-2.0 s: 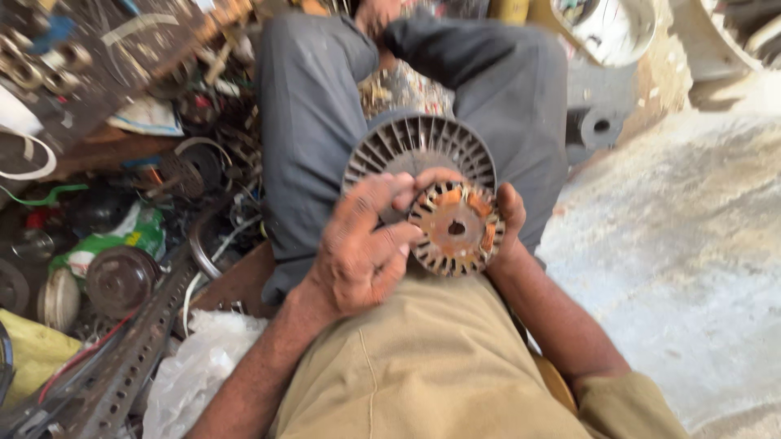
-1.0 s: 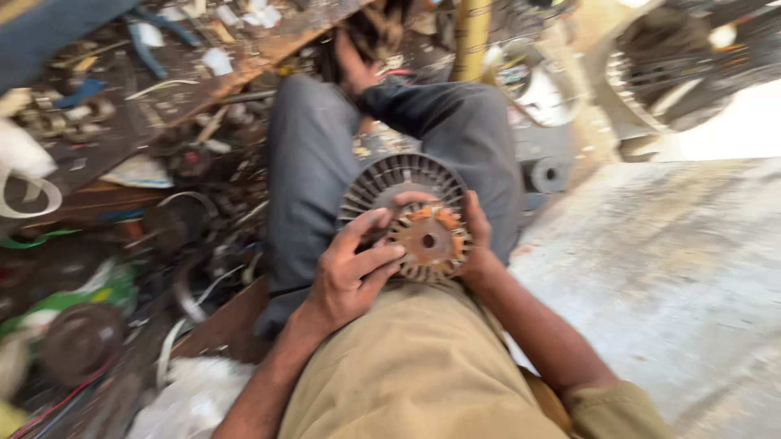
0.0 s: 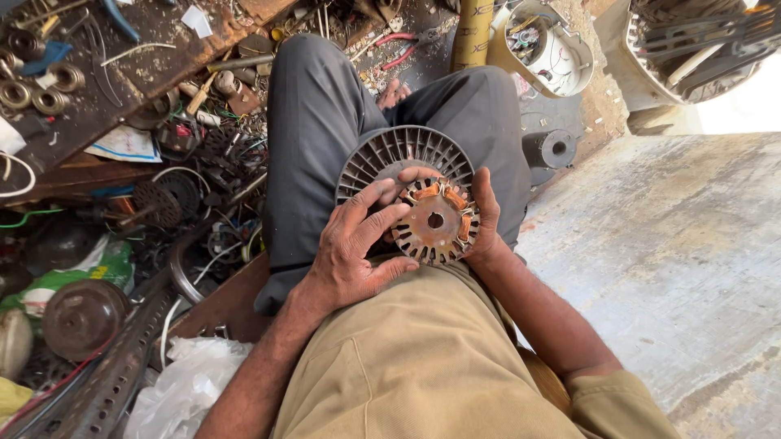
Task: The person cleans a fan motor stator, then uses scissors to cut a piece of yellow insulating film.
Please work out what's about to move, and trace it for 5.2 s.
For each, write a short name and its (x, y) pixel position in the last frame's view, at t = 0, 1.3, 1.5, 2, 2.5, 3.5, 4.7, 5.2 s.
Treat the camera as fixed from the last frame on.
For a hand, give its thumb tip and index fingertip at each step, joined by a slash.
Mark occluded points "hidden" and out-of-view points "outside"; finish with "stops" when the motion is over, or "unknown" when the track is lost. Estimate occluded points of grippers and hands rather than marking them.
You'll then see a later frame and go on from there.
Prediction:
round fan motor stator with copper windings: (436, 221) (425, 245) (418, 249) (418, 240) (420, 240) (416, 237) (421, 230) (414, 231)
left hand: (414, 270)/(403, 206) (415, 262)/(418, 207) (415, 260)/(416, 209) (418, 252)/(410, 201) (416, 267)/(400, 185) (423, 277)/(406, 187) (439, 283)/(423, 177) (432, 277)/(408, 174)
right hand: (490, 167)/(406, 176) (461, 193)/(398, 200) (453, 202)/(400, 209) (455, 194)/(401, 198) (459, 190)/(403, 187) (461, 185)/(402, 185) (463, 178)/(411, 172) (441, 241)/(430, 172)

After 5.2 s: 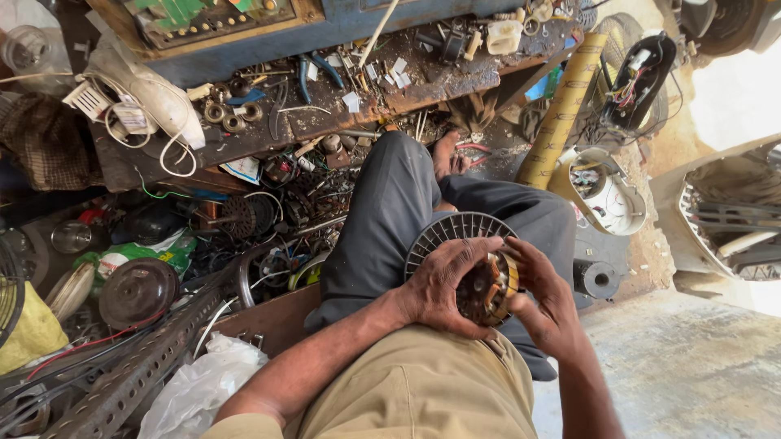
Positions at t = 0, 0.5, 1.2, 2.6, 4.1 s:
round fan motor stator with copper windings: (486, 288) (488, 283) (487, 256) (491, 278) (492, 279)
left hand: (489, 335)/(499, 239) (482, 324)/(503, 230) (479, 254)/(489, 244) (483, 297)/(496, 258) (464, 283)/(482, 258)
right hand: (511, 303)/(511, 244) (512, 300)/(502, 266) (499, 274)/(503, 248) (505, 297)/(511, 267) (535, 293)/(511, 242)

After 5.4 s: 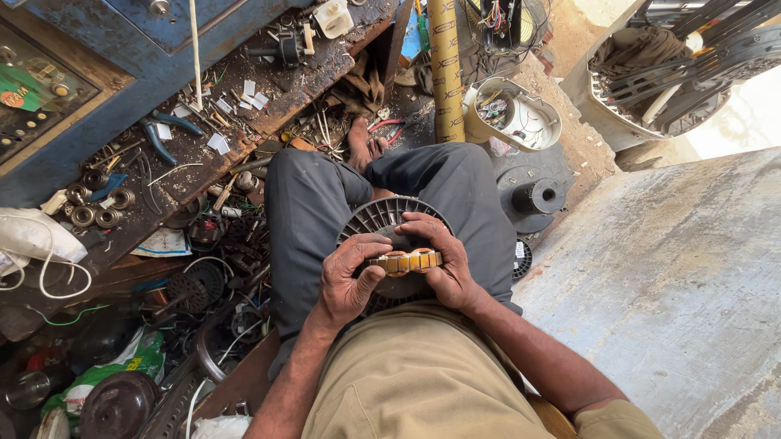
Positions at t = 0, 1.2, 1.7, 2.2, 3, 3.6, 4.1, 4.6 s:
left hand: (384, 274)/(389, 250) (383, 287)/(390, 252) (384, 288)/(390, 254) (389, 287)/(388, 252) (391, 288)/(390, 252) (390, 287)/(390, 254) (373, 289)/(389, 254) (379, 298)/(391, 255)
right hand: (427, 269)/(405, 228) (417, 281)/(401, 232) (418, 279)/(401, 232) (419, 282)/(401, 233) (416, 281)/(402, 232) (421, 277)/(400, 233) (426, 279)/(399, 234) (420, 288)/(399, 236)

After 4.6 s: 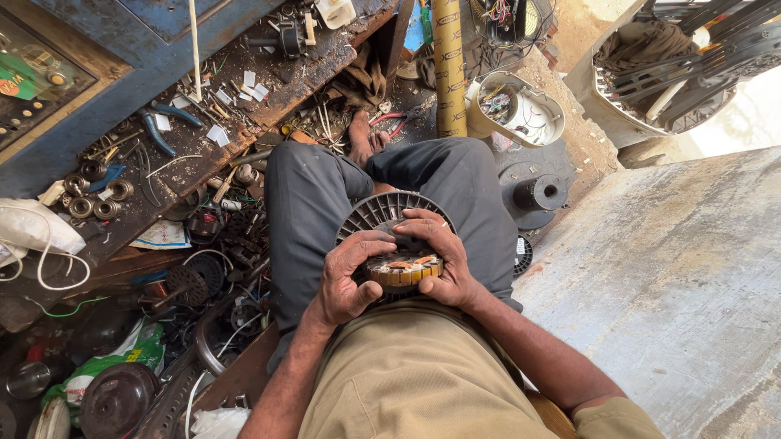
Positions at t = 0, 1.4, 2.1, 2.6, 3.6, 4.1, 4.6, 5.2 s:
left hand: (382, 293)/(394, 249) (394, 283)/(392, 247) (392, 277)/(393, 247) (396, 276)/(388, 250) (414, 277)/(415, 251) (386, 275)/(379, 251) (393, 273)/(387, 253) (403, 275)/(401, 252)
right hand: (423, 283)/(402, 229) (421, 281)/(402, 227) (425, 280)/(402, 228) (425, 279)/(402, 228) (426, 274)/(402, 228) (430, 264)/(402, 225) stops

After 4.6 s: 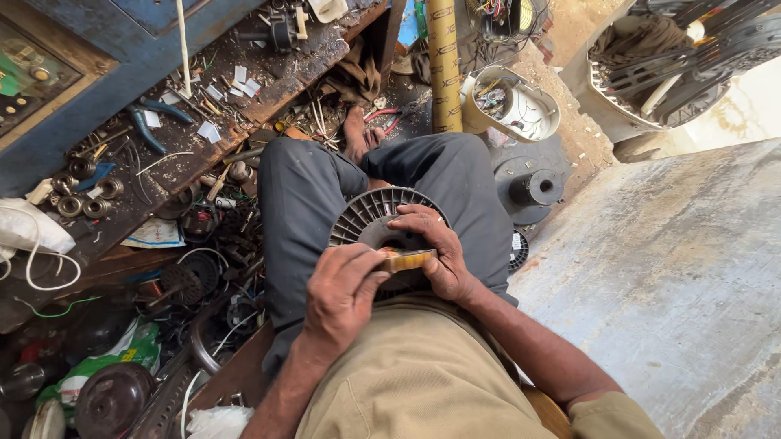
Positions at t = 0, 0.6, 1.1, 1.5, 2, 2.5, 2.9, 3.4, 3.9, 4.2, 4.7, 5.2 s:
left hand: (388, 272)/(381, 253) (397, 274)/(395, 251) (404, 280)/(402, 254) (383, 271)/(375, 253) (411, 273)/(406, 249) (396, 283)/(384, 257) (400, 278)/(394, 256) (385, 277)/(376, 259) (418, 273)/(417, 244) (383, 279)/(374, 260) (390, 281)/(380, 262) (392, 275)/(384, 257)

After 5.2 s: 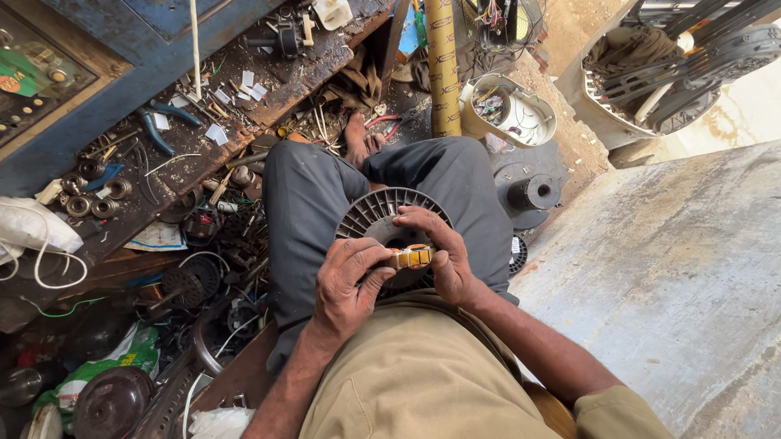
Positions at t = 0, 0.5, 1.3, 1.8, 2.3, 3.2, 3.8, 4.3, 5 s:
left hand: (396, 270)/(389, 252) (411, 240)/(400, 203) (437, 304)/(455, 223) (430, 272)/(437, 212) (421, 276)/(432, 216) (413, 255)/(429, 217) (413, 263)/(427, 221) (405, 257)/(419, 222) (398, 258)/(401, 231)
right hand: (439, 258)/(403, 221) (423, 234)/(403, 185) (393, 279)/(377, 202) (405, 257)/(378, 208) (405, 261)/(374, 214) (407, 249)/(378, 214) (405, 255)/(375, 219) (406, 256)/(375, 220) (443, 232)/(442, 174)

